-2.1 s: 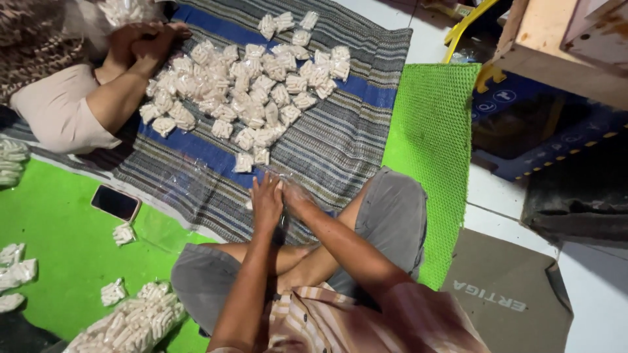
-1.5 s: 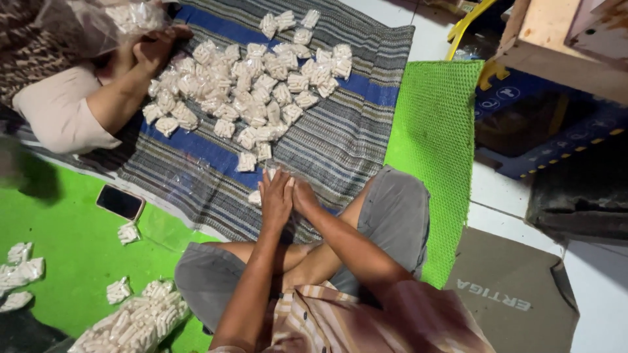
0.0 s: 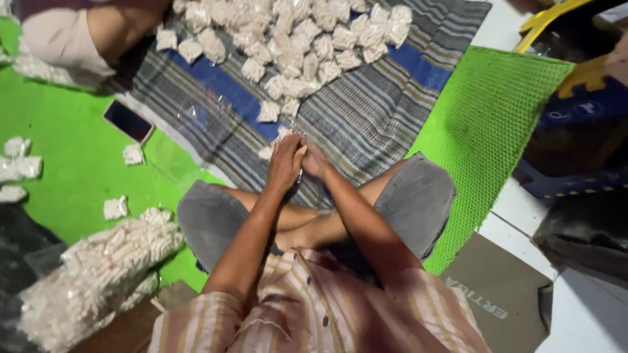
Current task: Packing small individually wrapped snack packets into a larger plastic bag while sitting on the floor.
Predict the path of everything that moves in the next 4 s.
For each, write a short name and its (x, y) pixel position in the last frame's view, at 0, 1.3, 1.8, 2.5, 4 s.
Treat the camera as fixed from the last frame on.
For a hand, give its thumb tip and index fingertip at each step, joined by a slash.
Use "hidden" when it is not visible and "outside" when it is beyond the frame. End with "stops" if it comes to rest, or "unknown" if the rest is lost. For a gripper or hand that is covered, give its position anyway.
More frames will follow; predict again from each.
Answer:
clear plastic bag being filled: (302, 160) (287, 161) (291, 162) (296, 163) (301, 167)
small white snack packet: (299, 88) (299, 88) (299, 88) (307, 92) (305, 170)
left hand: (305, 148)/(300, 136) (256, 145)/(256, 148) (257, 146)/(258, 148) (252, 145)/(256, 144) (263, 146)/(265, 153)
right hand: (297, 144)/(288, 143) (266, 152)/(278, 138) (272, 160)/(277, 136) (302, 99)/(302, 76) (307, 165)/(311, 154)

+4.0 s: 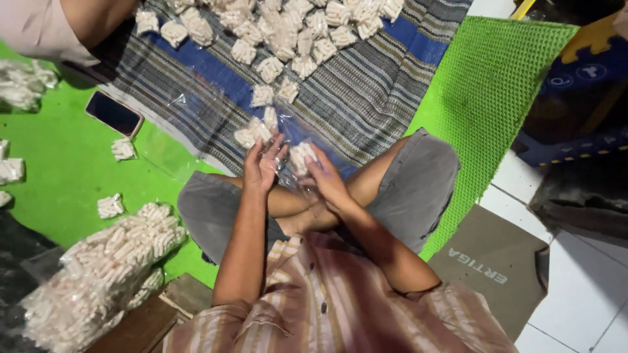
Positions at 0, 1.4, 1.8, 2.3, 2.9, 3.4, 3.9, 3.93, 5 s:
clear plastic bag being filled: (299, 157) (310, 155) (311, 155) (316, 149) (324, 151) (323, 159) (305, 150) (306, 151) (299, 156)
small white snack packet: (302, 158) (294, 131) (294, 130) hidden hidden hidden hidden hidden hidden
left hand: (258, 137)/(261, 144) (284, 120)/(283, 116) (294, 123)/(294, 114) (308, 126)/(309, 119) (322, 127)/(322, 125) (317, 137)/(315, 126) (291, 134)/(286, 119) stops
right hand: (306, 155)/(309, 143) (301, 139)/(305, 124) (300, 133)/(298, 121) (310, 130)/(312, 124) (330, 121)/(318, 142) (299, 146)/(301, 137) (293, 137)/(297, 113) (292, 136)/(296, 114) (330, 164)/(322, 156)

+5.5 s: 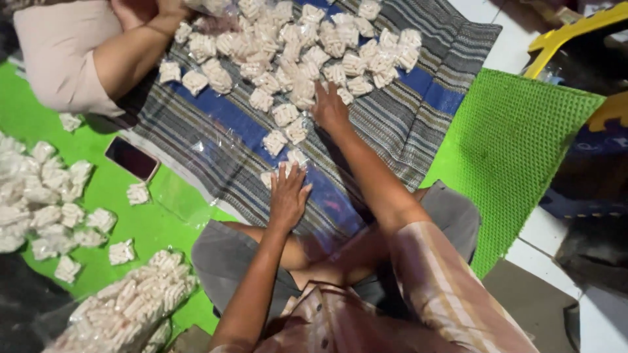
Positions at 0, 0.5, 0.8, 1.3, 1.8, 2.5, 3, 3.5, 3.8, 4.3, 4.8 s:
clear plastic bag being filled: (316, 199) (316, 202) (317, 210) (323, 207) (323, 212) (319, 208) (320, 207) (326, 205) (327, 205) (332, 203) (328, 193)
small white snack packet: (320, 92) (367, 148) (360, 268) (359, 252) (339, 249) (320, 191) (315, 187) (322, 183) (318, 185) (329, 182) (328, 181)
left hand: (310, 184)/(304, 169) (310, 186)/(304, 168) (313, 188)/(303, 170) (338, 252)/(342, 217) (333, 230)/(337, 215) (343, 236)/(339, 212) (298, 167)/(297, 152) (305, 172)/(308, 165) (307, 165)/(308, 159) (334, 185)/(329, 168) (343, 184)/(345, 178)
right hand: (313, 108)/(317, 83) (365, 161)/(373, 130) (362, 274)/(355, 246) (358, 261)/(357, 234) (334, 254)/(338, 236) (316, 222)/(314, 202) (310, 197)/(324, 176) (316, 192)/(326, 176) (315, 191)/(321, 174) (308, 191)/(322, 168) (318, 187)/(329, 172)

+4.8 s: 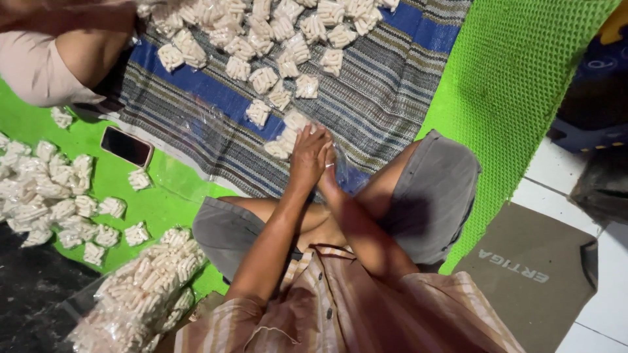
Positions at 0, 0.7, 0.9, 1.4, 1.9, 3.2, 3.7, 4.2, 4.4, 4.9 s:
clear plastic bag being filled: (316, 157) (329, 167) (327, 167) (328, 167) (325, 167) (316, 163) stops
left hand: (328, 145)/(329, 139) (306, 127)/(301, 123) (304, 130)/(300, 129) (310, 131)/(307, 128) (301, 130)/(302, 111) (316, 147)/(311, 134) (293, 138)/(284, 124) (312, 142)/(308, 130) (311, 145)/(312, 138) (315, 147)/(317, 144)
right hand: (307, 154)/(316, 137) (299, 156)/(315, 138) (298, 159)/(315, 135) (299, 154)/(311, 140) (297, 156)/(304, 145) (332, 149)/(307, 132) (305, 148)/(312, 136) (346, 151)/(318, 126) (302, 145)/(307, 132) (312, 145)/(317, 140)

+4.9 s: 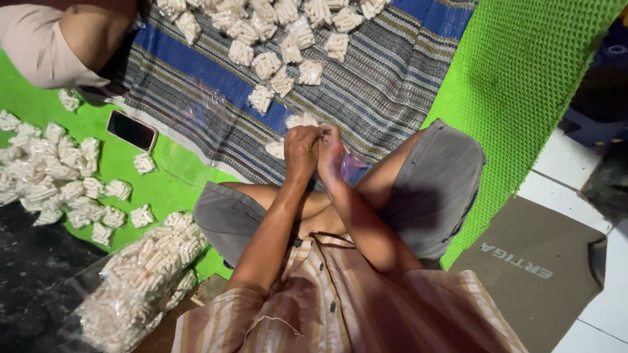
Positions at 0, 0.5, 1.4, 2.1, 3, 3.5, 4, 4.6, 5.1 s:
left hand: (319, 135)/(321, 133) (331, 141)/(330, 133) (313, 135)/(310, 127) (291, 126)/(288, 108) (274, 134)/(269, 124) (277, 134)/(276, 120) (286, 142)/(277, 128) (286, 135)/(282, 114) (290, 129)/(288, 109)
right hand: (315, 134)/(321, 128) (317, 135)/(322, 127) (318, 134)/(320, 122) (307, 139)/(311, 116) (306, 142)/(303, 133) (303, 146)/(302, 134) (291, 145)/(300, 135) (304, 133)/(308, 124) (302, 139)/(301, 116)

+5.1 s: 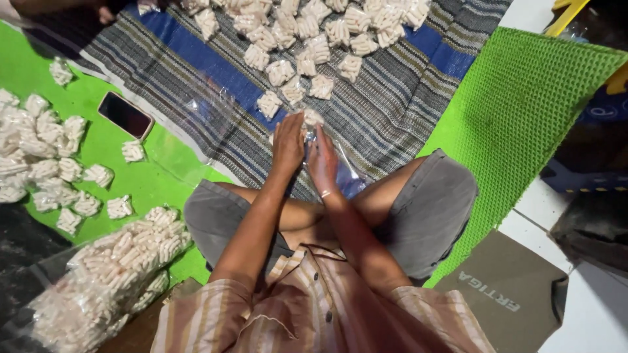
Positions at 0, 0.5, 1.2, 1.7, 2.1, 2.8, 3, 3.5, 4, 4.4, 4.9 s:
clear plastic bag being filled: (322, 157) (320, 157) (315, 159) (310, 154) (298, 159) (295, 161) (298, 163) (296, 161) (304, 161) (304, 163) (298, 160)
left hand: (301, 133)/(303, 113) (308, 143)/(313, 121) (305, 142)/(316, 112) (283, 132)/(280, 111) (272, 153)/(258, 153) (277, 131)/(256, 128) (278, 137)/(258, 133) (277, 134)/(257, 130) (273, 133)/(257, 134) (270, 136)/(253, 138) (270, 146)/(261, 127)
right hand: (312, 144)/(316, 121) (306, 145)/(310, 121) (304, 151)/(328, 124) (292, 141)/(322, 123) (298, 150)/(313, 136) (291, 151)/(296, 135) (286, 155)/(292, 136) (291, 157)/(294, 140) (318, 217)/(309, 195) (326, 115)/(326, 93) (316, 106)/(313, 91)

